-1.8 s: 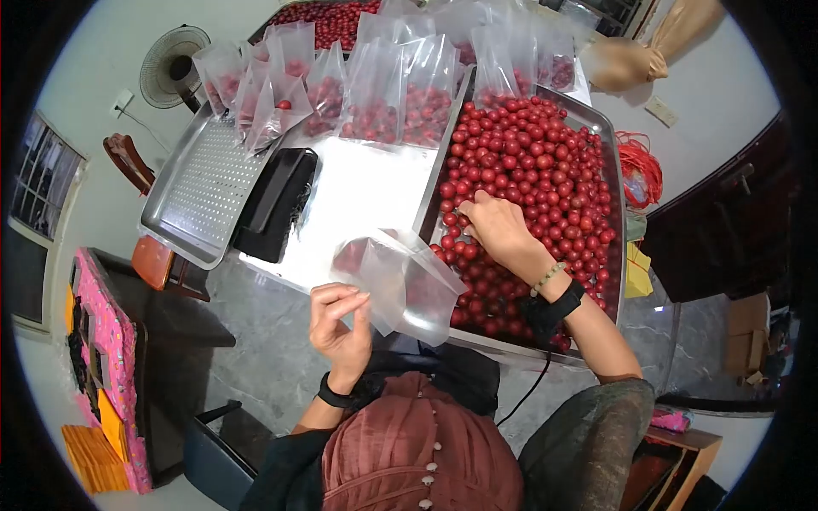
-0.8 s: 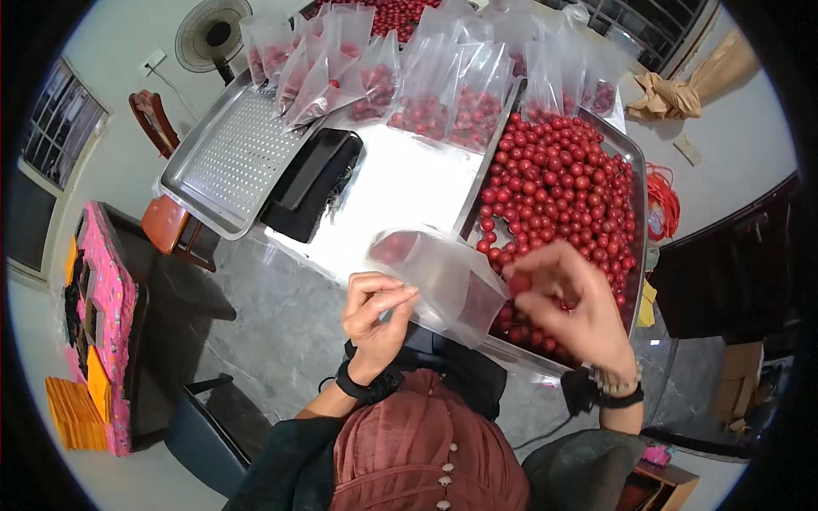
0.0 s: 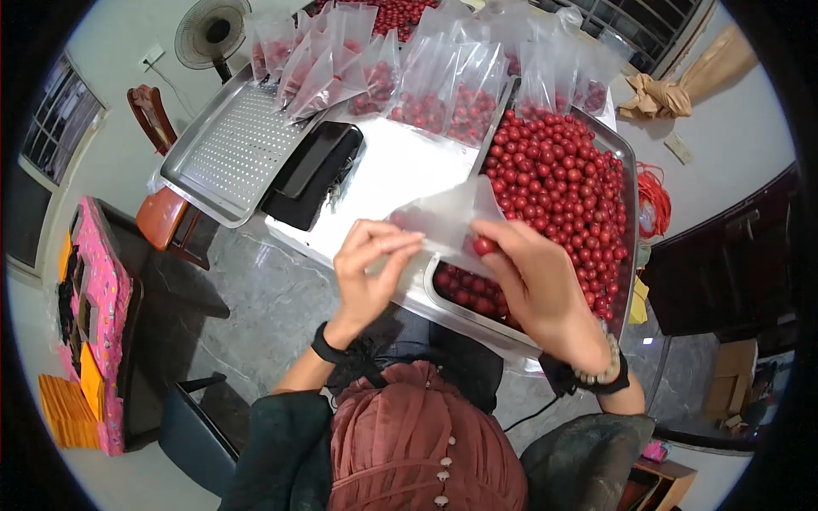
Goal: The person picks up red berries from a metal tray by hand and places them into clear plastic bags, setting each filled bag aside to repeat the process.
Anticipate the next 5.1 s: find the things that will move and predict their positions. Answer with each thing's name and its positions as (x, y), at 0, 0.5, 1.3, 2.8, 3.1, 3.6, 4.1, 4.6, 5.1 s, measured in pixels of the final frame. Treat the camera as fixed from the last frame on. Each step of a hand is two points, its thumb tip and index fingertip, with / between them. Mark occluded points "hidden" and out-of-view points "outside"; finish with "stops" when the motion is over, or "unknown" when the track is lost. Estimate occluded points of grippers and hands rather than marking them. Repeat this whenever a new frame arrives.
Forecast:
clear plastic bag: (445, 226) (435, 208) (425, 228) (418, 238) (424, 234) (439, 239) (461, 247) (450, 249) (446, 254)
red berry: (484, 245) (456, 192) hidden hidden hidden hidden hidden hidden hidden
left hand: (412, 248)/(416, 236) (401, 217)/(412, 205) (396, 249)/(399, 238) (355, 248)/(359, 237) (359, 251)/(363, 223) (422, 267)/(412, 210) (420, 255)/(417, 218) (423, 252)/(413, 214) (411, 253)/(410, 220)
right hand: (496, 256)/(486, 227) (461, 199)/(450, 187) (448, 232)/(448, 224) (464, 231)/(465, 224) (462, 225)/(461, 218) (476, 221)/(475, 215) (503, 232)/(499, 215) (599, 283)/(600, 273) (596, 262)/(598, 250)

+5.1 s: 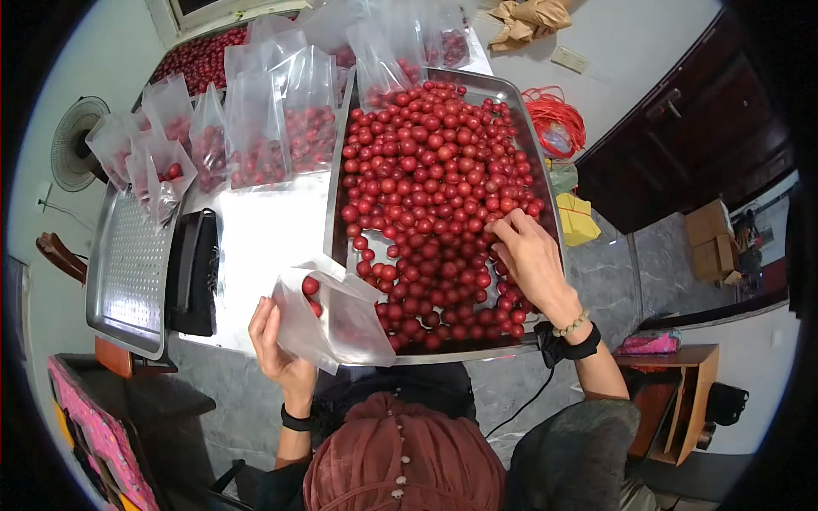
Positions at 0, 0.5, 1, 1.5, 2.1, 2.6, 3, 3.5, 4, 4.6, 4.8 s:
clear plastic bag: (330, 314) (331, 315) (322, 312) (325, 301) (320, 301) (319, 302) (334, 303) stops
red berry: hidden (490, 233) (369, 358) (361, 326) (346, 308) hidden hidden hidden hidden hidden hidden
left hand: (299, 327)/(275, 303) (295, 331)/(290, 314) (287, 332)/(283, 312) (301, 340)/(296, 317) (299, 342)/(294, 316) stops
right hand: (502, 245)/(499, 233) (500, 247)/(498, 231) (387, 371)/(357, 338) (373, 340)/(353, 314) (319, 326)/(308, 314) (332, 324)/(309, 315) (506, 261)/(497, 247) (499, 246)/(503, 228) (508, 281)/(515, 265) (518, 249)/(520, 235) (508, 251)/(511, 231)

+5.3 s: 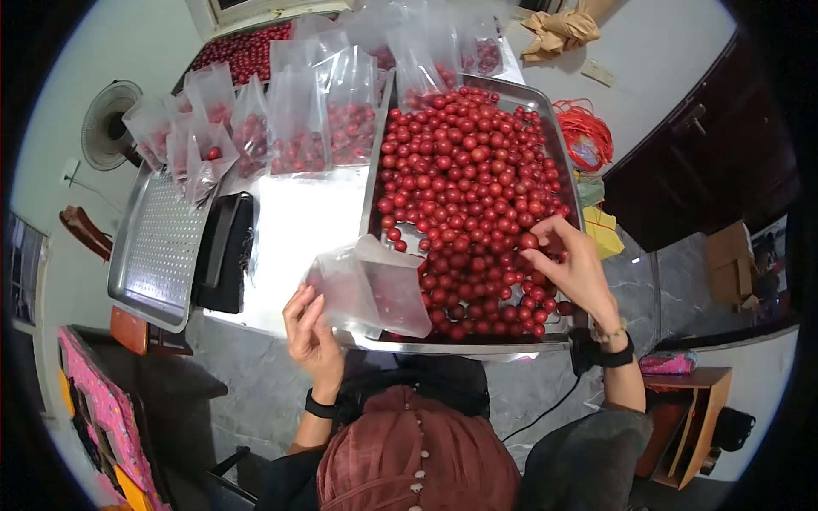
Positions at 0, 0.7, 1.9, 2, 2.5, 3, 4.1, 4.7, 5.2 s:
red berry: (528, 241) (405, 293) hidden hidden hidden hidden hidden hidden hidden
red berry: hidden hidden hidden hidden hidden hidden hidden (511, 253) (439, 314)
left hand: (321, 314)/(323, 297) (334, 319)/(333, 311) (328, 321)/(324, 303) (326, 321)/(326, 302) (330, 318)/(329, 304) stops
right hand: (532, 256)/(541, 236) (416, 308)/(398, 283) (494, 299)/(479, 289) (517, 281)/(508, 271) (513, 265)/(520, 254) (521, 273)/(532, 263) (520, 260)/(523, 244) (516, 266)/(517, 244) (449, 334)/(435, 296)

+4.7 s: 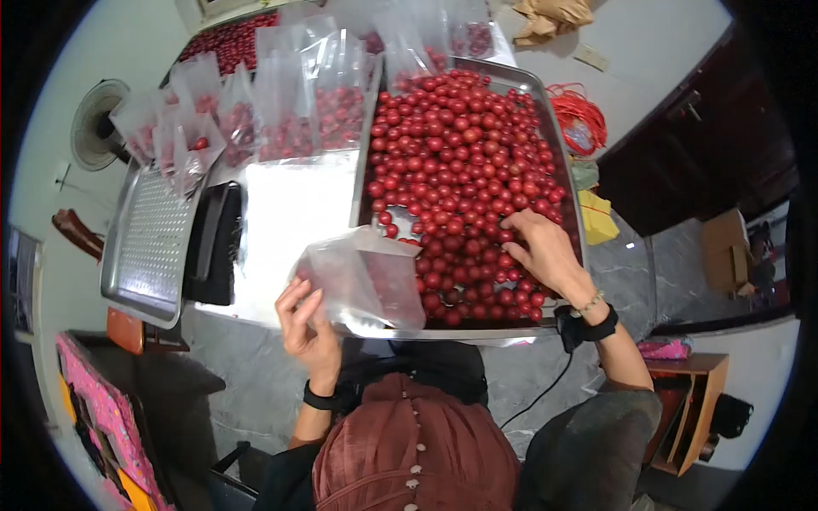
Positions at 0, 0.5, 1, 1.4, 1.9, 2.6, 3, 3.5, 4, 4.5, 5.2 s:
clear plastic bag: (359, 278) (359, 278) (343, 276) (352, 272) (342, 273) (318, 274) (318, 263) (297, 259) (291, 234) (348, 266) (342, 279)
red berry: (506, 235) (433, 297) (382, 286) (372, 290) hidden hidden hidden hidden hidden hidden hidden
left hand: (321, 305)/(320, 293) (316, 309)/(316, 297) (300, 306)/(301, 293) (326, 312)/(324, 302) (328, 308)/(323, 299) (279, 295)/(278, 283) (275, 291)/(274, 277) (258, 285)/(261, 272) (261, 281)/(268, 279) (305, 297)/(303, 279) (303, 296)/(304, 284)
right hand: (512, 248)/(512, 226) (444, 318)/(428, 278) (401, 306)/(383, 272) (378, 307)/(365, 294) (329, 279)/(311, 270) (377, 255)/(354, 231) (351, 235)/(346, 233) (350, 228)/(344, 225) (354, 211)/(346, 204) (392, 234)/(381, 219) (525, 238)/(524, 224)

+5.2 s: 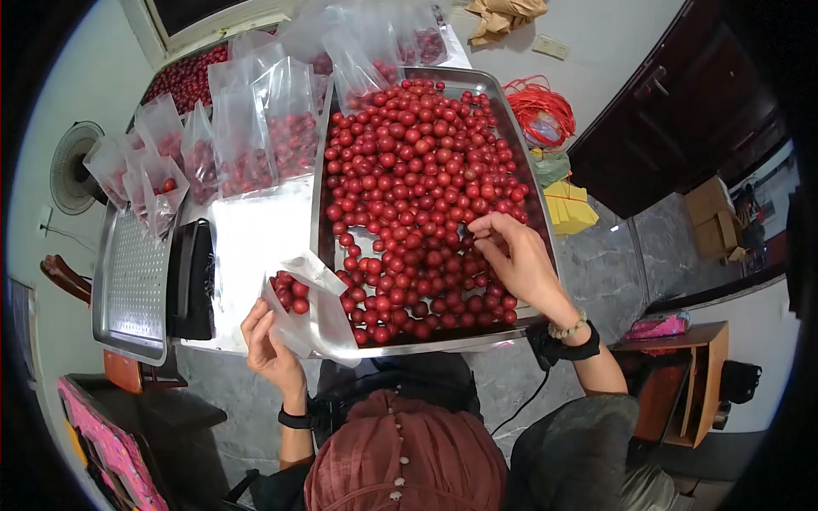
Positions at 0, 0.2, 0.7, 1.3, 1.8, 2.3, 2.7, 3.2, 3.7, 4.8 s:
right hand: (483, 244)/(479, 229) (471, 234)/(470, 209) (451, 237)/(460, 204) (449, 232)/(456, 203) (450, 230)/(460, 203) (452, 226)/(460, 206) (452, 226)/(461, 208) (460, 225)/(467, 209) (476, 283)/(480, 267) (487, 220)/(489, 199)

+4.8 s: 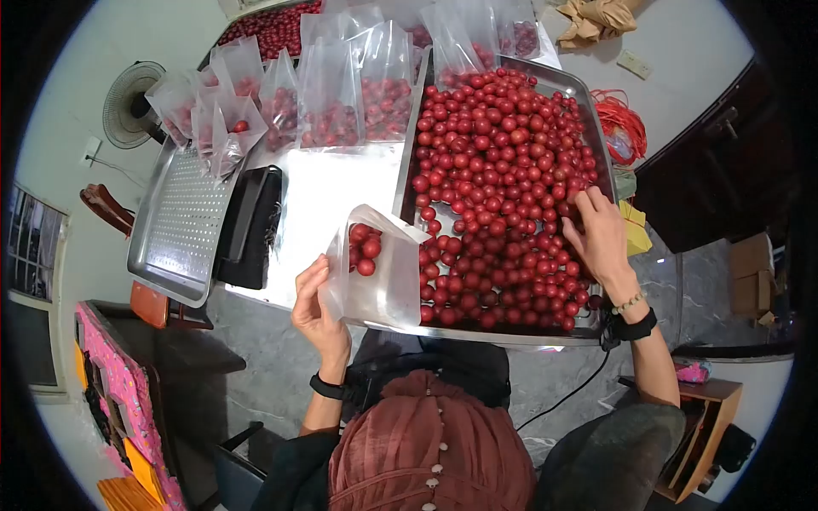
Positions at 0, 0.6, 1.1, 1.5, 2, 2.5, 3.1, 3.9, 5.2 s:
clear plastic bag: (373, 266) (380, 263) (377, 261) (374, 273) (383, 277) stops
red berry: (571, 211) (411, 294) hidden hidden hidden hidden hidden hidden hidden
left hand: (329, 283)/(328, 269) (337, 289)/(340, 275) (339, 293)/(343, 279) (351, 297)/(341, 274) (344, 295)/(348, 283) stops
right hand: (571, 223)/(577, 203) (429, 309)/(415, 282) (384, 284)/(384, 273) (388, 298)/(387, 293) (495, 304)/(480, 296) (559, 207)/(559, 193) (558, 208)/(565, 192) (564, 208)/(563, 191) (551, 211)/(561, 197)

